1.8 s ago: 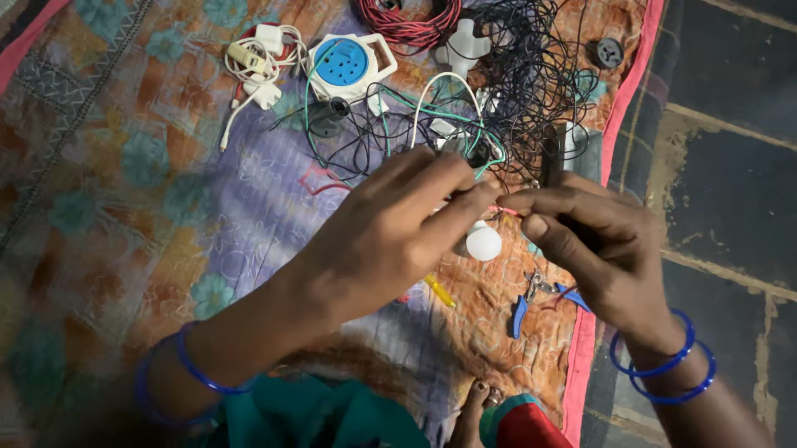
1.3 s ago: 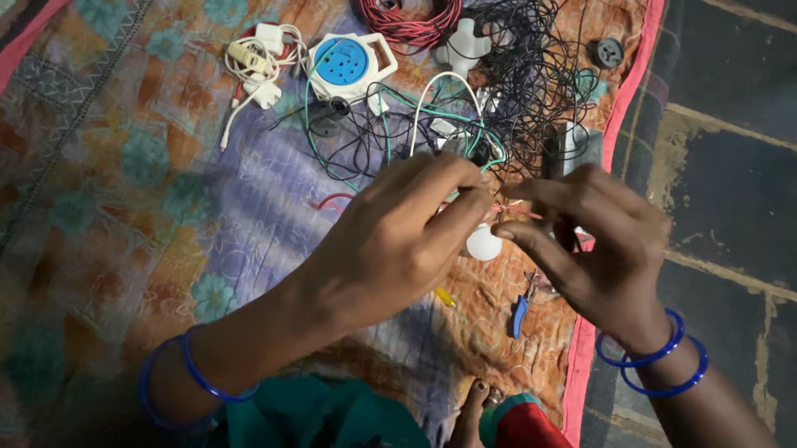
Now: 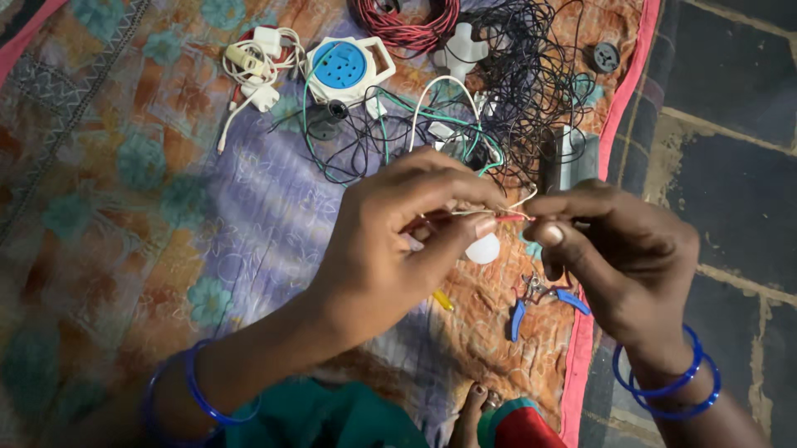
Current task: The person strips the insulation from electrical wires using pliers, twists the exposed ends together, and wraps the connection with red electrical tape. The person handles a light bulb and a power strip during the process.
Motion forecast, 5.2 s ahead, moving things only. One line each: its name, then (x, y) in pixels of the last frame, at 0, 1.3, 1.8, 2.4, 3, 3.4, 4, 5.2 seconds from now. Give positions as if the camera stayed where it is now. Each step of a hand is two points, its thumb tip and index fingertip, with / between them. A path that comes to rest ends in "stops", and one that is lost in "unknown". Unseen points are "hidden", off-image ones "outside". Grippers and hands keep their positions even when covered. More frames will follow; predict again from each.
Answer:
thin red wire: (511, 217) (501, 237) (511, 232) (516, 244) (511, 225) (506, 228) (507, 232) (510, 235)
left hand: (481, 223)/(496, 205) (500, 241)/(511, 211) (473, 245)/(490, 225) (507, 257)/(478, 252) (494, 247)/(503, 238) (493, 234)/(505, 214) (489, 236)/(506, 217) (495, 220)/(491, 226)
right hand: (546, 228)/(542, 207) (529, 242)/(528, 242) (536, 240)/(532, 234) (521, 242)/(531, 228) (547, 233)/(533, 216) (533, 240)/(523, 227) (531, 240)/(535, 221) (529, 261)/(509, 259)

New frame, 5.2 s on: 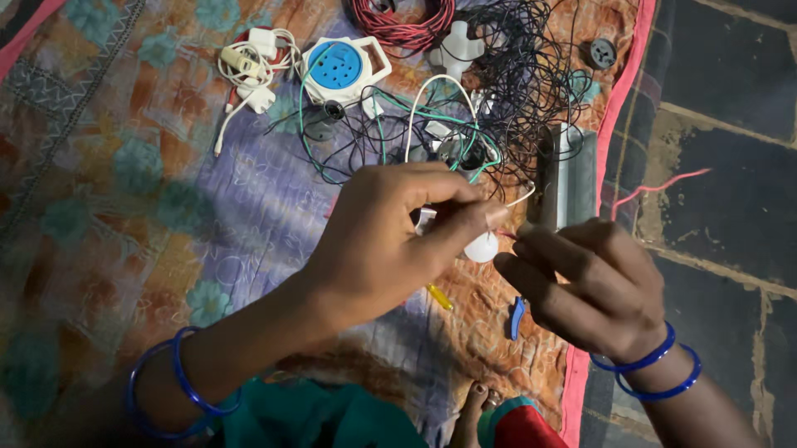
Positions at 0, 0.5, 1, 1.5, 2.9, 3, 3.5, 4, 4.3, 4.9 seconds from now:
thin red wire: (504, 233) (499, 234) (504, 237) (500, 244) (496, 232) (497, 238) (520, 258) (506, 252) (517, 228) (523, 235)
left hand: (489, 218)/(485, 223) (496, 257)/(488, 233) (482, 252)/(478, 244) (483, 242)/(479, 229) (475, 251)/(477, 226) (478, 254)/(482, 230) (492, 258)/(499, 249) (493, 249)/(482, 262) (499, 228)/(501, 216) (481, 239)/(503, 209)
right hand: (525, 258)/(504, 257) (518, 233)/(530, 218) (517, 241)/(527, 235) (524, 242)/(525, 245) (511, 251)/(502, 231) (514, 252)/(510, 236) (514, 263)/(533, 243) (510, 247)/(513, 261) (529, 233)/(535, 214) (522, 234)/(534, 218)

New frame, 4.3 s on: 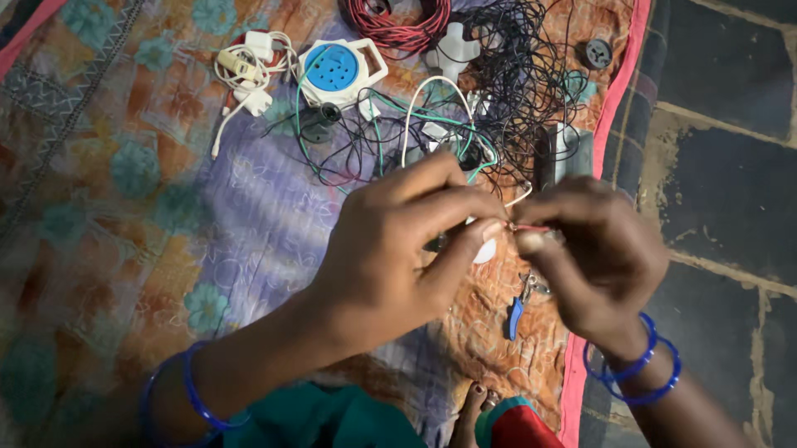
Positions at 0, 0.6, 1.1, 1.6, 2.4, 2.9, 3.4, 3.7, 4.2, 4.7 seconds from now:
thin red wire: (513, 227) (522, 234) (506, 215) (506, 215) (517, 208) (507, 211) (517, 206) (495, 194) (514, 199) (507, 218)
left hand: (495, 227)/(497, 215) (477, 238)/(498, 208) (493, 219)/(491, 214) (473, 227)/(495, 185) (491, 205)/(490, 200) (489, 201)/(490, 202) (490, 205)/(501, 199) (474, 182)/(472, 184) (486, 188)/(484, 184) (488, 206)/(485, 201)
right hand: (526, 232)/(531, 212) (519, 233)/(531, 217) (523, 215)/(521, 211) (533, 220)/(528, 204) (540, 222)/(546, 192) (506, 209)/(526, 214) (523, 212)/(548, 203) (590, 180)/(594, 191) (519, 217)/(534, 180) (513, 211)/(527, 205)

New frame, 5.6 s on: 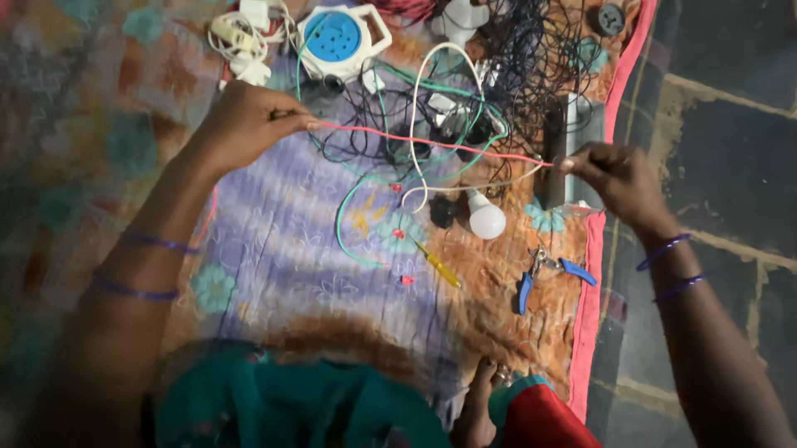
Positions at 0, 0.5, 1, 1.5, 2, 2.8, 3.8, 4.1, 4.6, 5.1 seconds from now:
thin red wire: (426, 142) (391, 197) (380, 217) (353, 235) stops
red electrical tape roll: hidden hidden hidden hidden hidden hidden outside outside outside (431, 4)
round blue and white power strip: (333, 39) (333, 39) (333, 39) (333, 39) (333, 39) (333, 39) (351, 52) (339, 66) (311, 68) (311, 68)
bunch of green, white and black wires with bulb holders: (413, 118) (413, 118) (413, 118) (413, 118) (413, 118) (375, 107) (382, 132) stops
left hand: (310, 133)/(310, 125) (310, 178)/(305, 173) (374, 210)/(378, 206) (408, 231)/(409, 224) (387, 199)/(388, 189) (368, 193)/(342, 143) (334, 189)/(308, 159) (338, 188)/(312, 152) (360, 203)/(346, 171) (360, 192)/(364, 180)
right hand: (568, 169)/(567, 171) (519, 232)/(518, 226) (501, 258)/(504, 248) (489, 225)/(491, 220) (426, 169)/(432, 154) (365, 83)/(345, 52) (345, 111)/(341, 46) (336, 125)/(344, 67) (418, 21)/outside (435, 28)/(435, 19)

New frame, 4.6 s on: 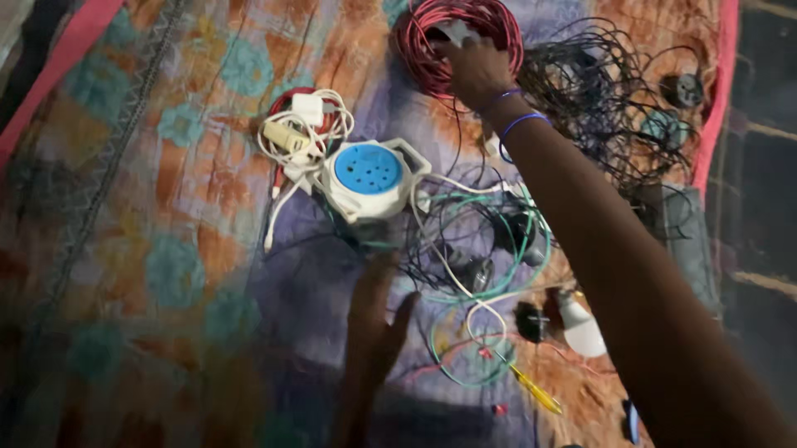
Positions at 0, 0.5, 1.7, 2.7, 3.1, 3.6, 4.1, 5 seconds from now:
red electrical tape roll: (450, 45) (463, 48) (730, 404) outside outside outside outside (796, 431)
left hand: (415, 295)/(395, 259) (418, 288)/(421, 275) (665, 405)/(682, 340) outside/(709, 446) outside/(734, 443) (689, 446)/(696, 416) (724, 446)/(745, 410) (707, 433)/(730, 429)
right hand: (451, 69)/(439, 46) (464, 71)/(464, 60) (634, 398)/(632, 366) (660, 425)/(686, 414) (655, 424)/(688, 415) (664, 431)/(687, 420) (696, 415)/(727, 402) (664, 410)/(685, 398)

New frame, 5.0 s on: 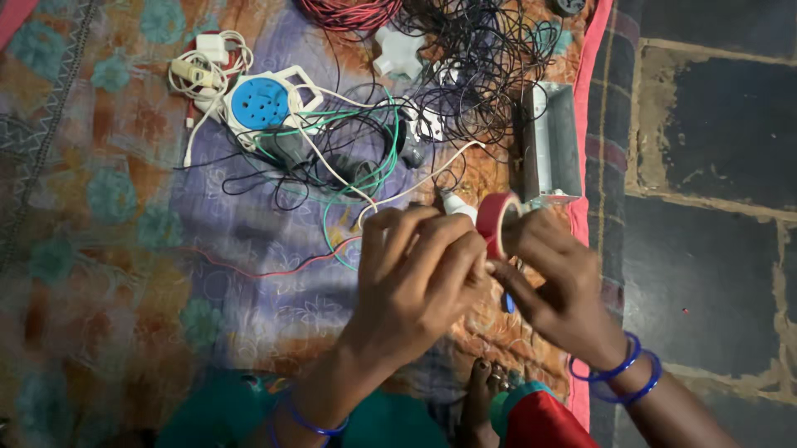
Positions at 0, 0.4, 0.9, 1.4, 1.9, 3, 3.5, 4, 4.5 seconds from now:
thin red wire: (334, 251) (334, 251) (334, 251) (334, 251) (334, 251) (334, 251) (334, 251) (345, 244) (383, 240)
red electrical tape roll: (499, 225) (504, 225) (495, 227) (481, 230) (501, 235) (497, 237) (502, 248) (518, 254) (502, 265)
left hand: (482, 259)/(477, 242) (482, 250)/(471, 208) (470, 239)/(476, 222) (459, 229)/(472, 211) (472, 229)/(481, 208) (479, 229)/(496, 213) (486, 222)/(493, 190) (369, 236)/(367, 235) (388, 236)/(387, 234)
right hand: (491, 267)/(502, 252) (493, 267)/(502, 246) (480, 259)/(497, 248) (479, 243)/(494, 220) (485, 252)/(489, 199) (499, 241)/(522, 221) (504, 260)/(513, 225) (512, 268)/(523, 232) (498, 279)/(501, 245)

